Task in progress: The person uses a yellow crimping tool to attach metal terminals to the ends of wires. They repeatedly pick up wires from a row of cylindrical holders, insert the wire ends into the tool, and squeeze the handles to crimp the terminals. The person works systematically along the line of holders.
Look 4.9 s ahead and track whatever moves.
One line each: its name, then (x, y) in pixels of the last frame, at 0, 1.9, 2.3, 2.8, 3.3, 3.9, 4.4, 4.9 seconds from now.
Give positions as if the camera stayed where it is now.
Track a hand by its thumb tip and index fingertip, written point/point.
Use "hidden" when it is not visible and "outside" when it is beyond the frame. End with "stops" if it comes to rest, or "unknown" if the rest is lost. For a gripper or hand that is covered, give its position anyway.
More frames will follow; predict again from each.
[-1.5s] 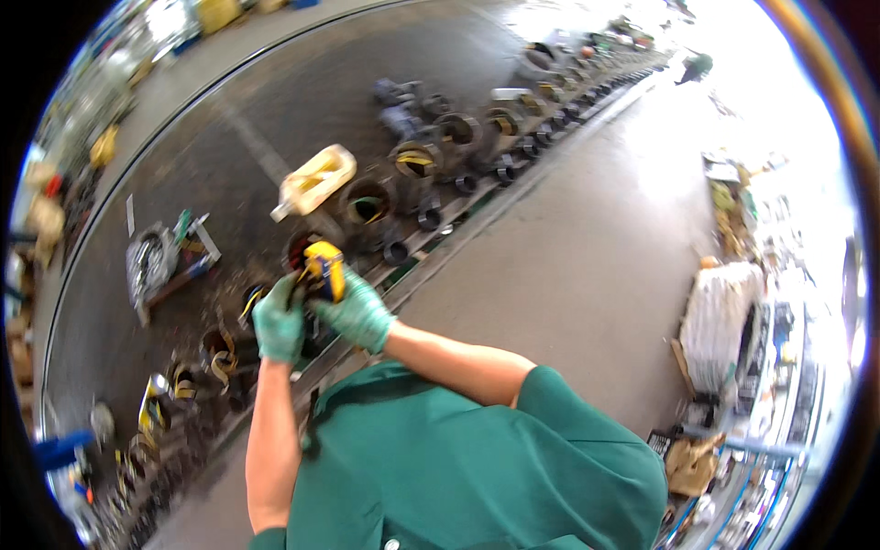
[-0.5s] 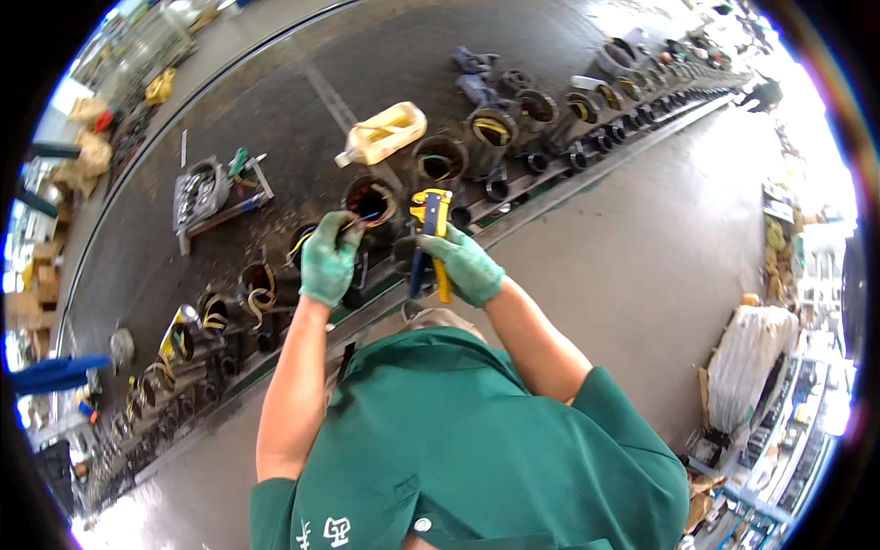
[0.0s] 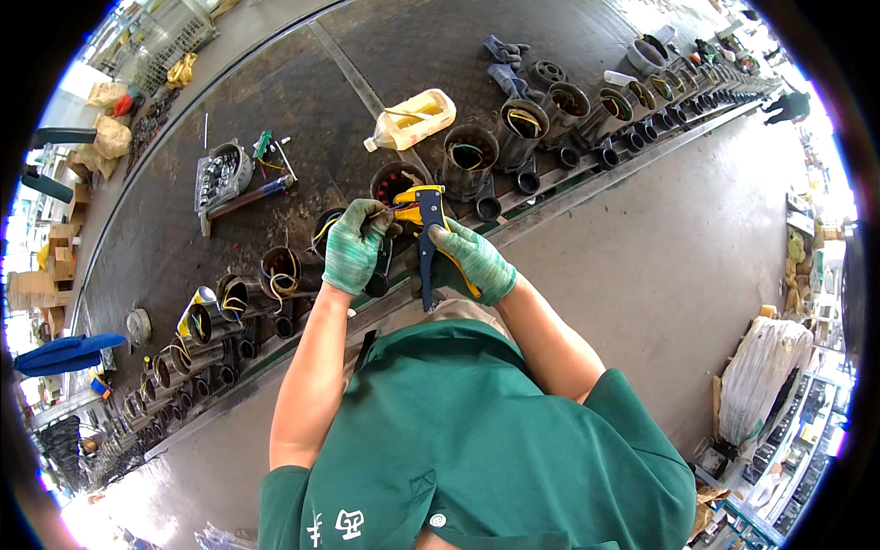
yellow and blue crimping tool: (432, 227) (442, 191) (467, 199) (446, 223) (448, 221) (475, 239) (493, 261) (543, 257)
red and yellow motor lead wires: (384, 213) (403, 207) (400, 207) (401, 214) (401, 216) (402, 218) (394, 212) (385, 206)
left hand: (389, 217)/(388, 212) (403, 212)/(399, 212) (402, 214)/(399, 205) (402, 221)/(403, 210) (403, 222)/(404, 214) (412, 225)/(400, 207) (417, 153)/(423, 138) (460, 154)/(462, 148)
right hand: (433, 229)/(414, 226) (414, 211)/(418, 189) (449, 208)/(444, 195) (439, 226)/(426, 213) (442, 224)/(428, 218) (473, 240)/(459, 228) (486, 277)/(482, 250) (535, 276)/(532, 241)

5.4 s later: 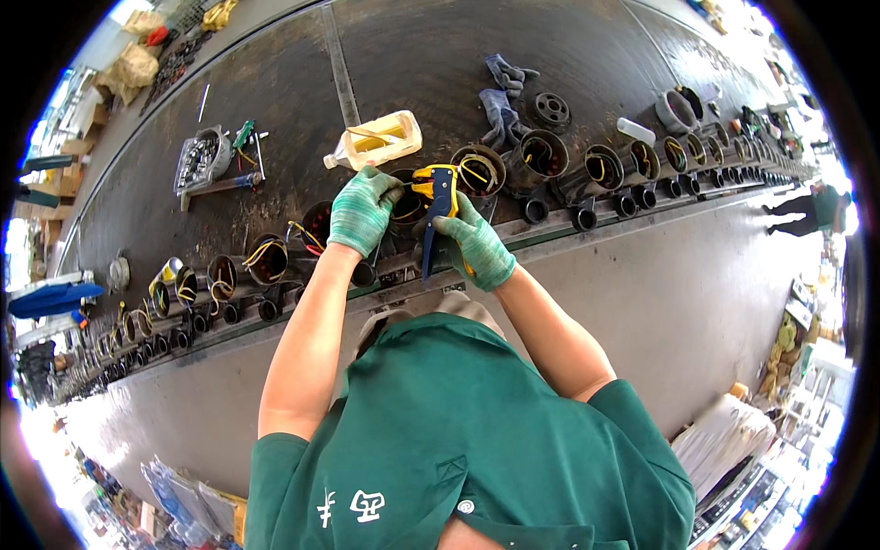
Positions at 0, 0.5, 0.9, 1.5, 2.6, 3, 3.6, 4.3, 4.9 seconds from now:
yellow and blue crimping tool: (440, 205) (437, 206) (438, 195) (475, 196) (446, 199) (450, 192) (491, 207) (477, 219) (464, 220)
left hand: (397, 193)/(396, 184) (396, 195)/(397, 182) (398, 193)/(398, 183) (401, 190)/(409, 165) (403, 185)/(410, 174) (403, 186)/(409, 175) (411, 214)/(410, 195) (414, 203)/(419, 196) (415, 200)/(417, 191)
right hand: (437, 220)/(435, 189) (433, 223)/(430, 192) (436, 211)/(430, 192) (466, 213)/(467, 187) (443, 215)/(436, 185) (446, 208)/(440, 188) (488, 220)/(481, 198) (472, 232)/(468, 207) (460, 240)/(453, 206)

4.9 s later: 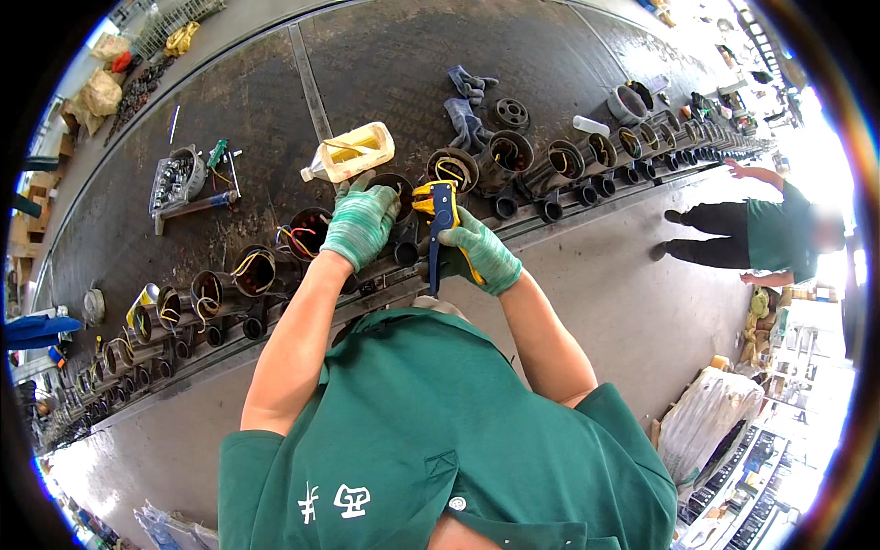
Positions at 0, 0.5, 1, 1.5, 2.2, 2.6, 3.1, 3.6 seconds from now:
yellow and blue crimping tool: (443, 219) (479, 247) (468, 289) (537, 428) (566, 396) (536, 477) (543, 537) (573, 535)
left hand: (394, 205)/(395, 196) (336, 186)/(335, 170) (339, 316)/(337, 309) (350, 401)/(354, 403) (378, 517)/(387, 492) outside outside outside
right hand: (442, 236)/(430, 207) (474, 260)/(468, 240) (474, 312)/(470, 293) (533, 430)/(532, 434) (559, 403)/(558, 401) (533, 489)/(524, 481) (532, 546)/(527, 540) (556, 542)/(559, 533)

